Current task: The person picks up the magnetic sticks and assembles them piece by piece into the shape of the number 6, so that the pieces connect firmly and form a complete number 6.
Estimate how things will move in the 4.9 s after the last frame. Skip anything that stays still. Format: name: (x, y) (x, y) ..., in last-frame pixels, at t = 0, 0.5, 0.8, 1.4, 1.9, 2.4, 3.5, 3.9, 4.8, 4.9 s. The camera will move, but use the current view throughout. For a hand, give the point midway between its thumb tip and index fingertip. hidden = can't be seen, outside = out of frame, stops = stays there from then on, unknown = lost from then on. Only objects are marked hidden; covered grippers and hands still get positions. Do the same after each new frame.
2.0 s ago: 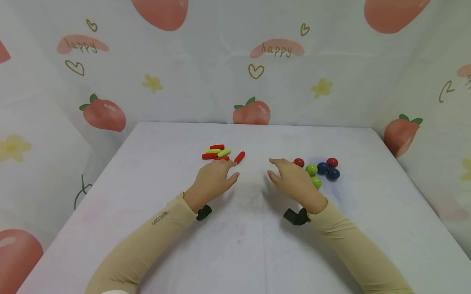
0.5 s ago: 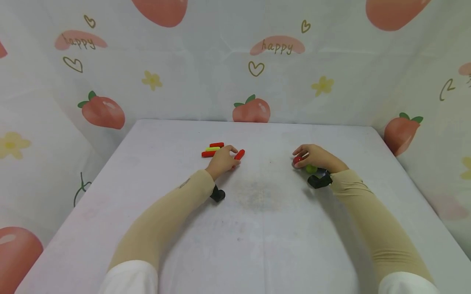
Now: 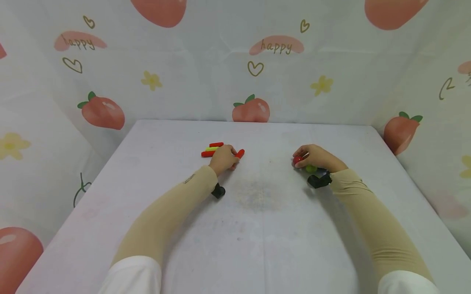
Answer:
red magnetic stick: (239, 154) (242, 154) (248, 155) (250, 169) stops
red magnetic ball: (297, 162) (297, 161) (297, 160) (299, 160) (298, 160) (298, 160) (277, 159) (267, 166) (263, 168) (263, 168)
left hand: (235, 159) (237, 160) (241, 159) (243, 170) stops
right hand: (293, 161) (294, 161) (294, 161) (294, 161) (294, 162) (294, 162) (273, 160) (264, 166) (259, 169) (259, 170)

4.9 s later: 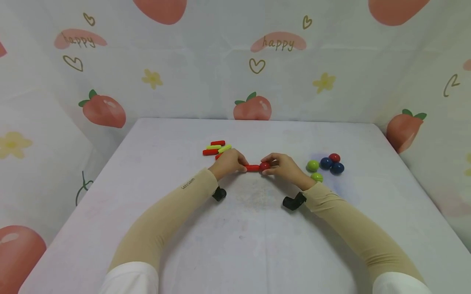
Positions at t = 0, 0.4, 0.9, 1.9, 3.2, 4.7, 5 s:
red magnetic ball: (334, 158) (334, 158) (334, 158) (334, 158) (334, 158) (333, 150) (326, 147)
right hand: (260, 168) (260, 168) (260, 168) (282, 151) (336, 154) (333, 149) (325, 144)

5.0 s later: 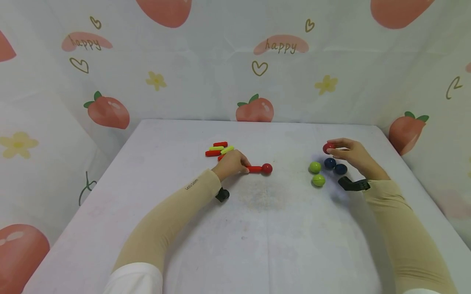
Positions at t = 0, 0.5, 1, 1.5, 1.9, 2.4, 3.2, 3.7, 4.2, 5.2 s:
red magnetic ball: (328, 149) (301, 153) (270, 172) (260, 183) stops
right hand: (327, 146) (298, 152) (266, 172) (256, 184) (255, 185) (255, 185) (255, 186) (258, 177) (265, 162) (261, 169)

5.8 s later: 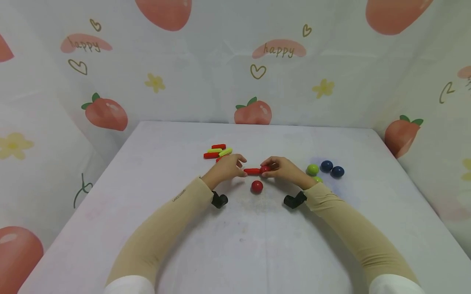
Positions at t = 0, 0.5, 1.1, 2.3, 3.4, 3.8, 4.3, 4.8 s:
red magnetic ball: (257, 187) (257, 187) (255, 185) (238, 171) stops
left hand: (246, 169) (259, 188) (257, 186) (238, 171) (240, 171) (240, 171) (240, 171) (226, 152)

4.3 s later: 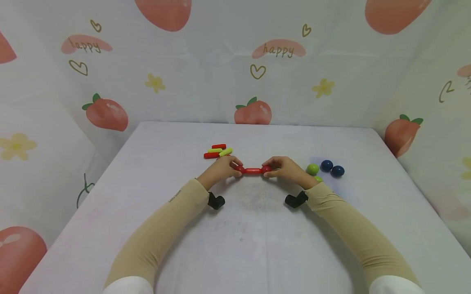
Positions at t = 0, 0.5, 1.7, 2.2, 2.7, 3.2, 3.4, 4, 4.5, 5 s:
red magnetic stick: (224, 159) (224, 159) (225, 159) (227, 159) (227, 160) (230, 163) (229, 169) (233, 181) (235, 183) (238, 183)
left hand: (240, 171) (226, 152) (223, 159) (223, 161) (224, 161) (228, 162) (229, 167) (232, 179) (233, 183) (236, 182)

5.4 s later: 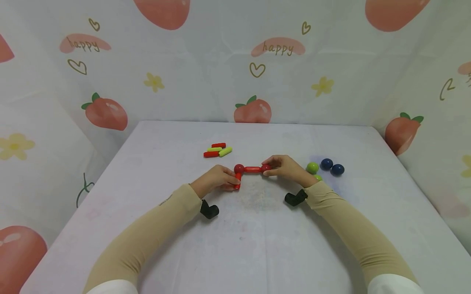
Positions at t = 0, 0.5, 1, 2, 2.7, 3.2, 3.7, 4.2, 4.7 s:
green magnetic ball: (319, 178) (319, 178) (319, 178) (319, 178) (319, 178) (315, 184) (313, 180) (305, 168) (279, 175)
right hand: (261, 170) (261, 170) (261, 170) (290, 161) (312, 173) (313, 184) (310, 181) (300, 169) (275, 177)

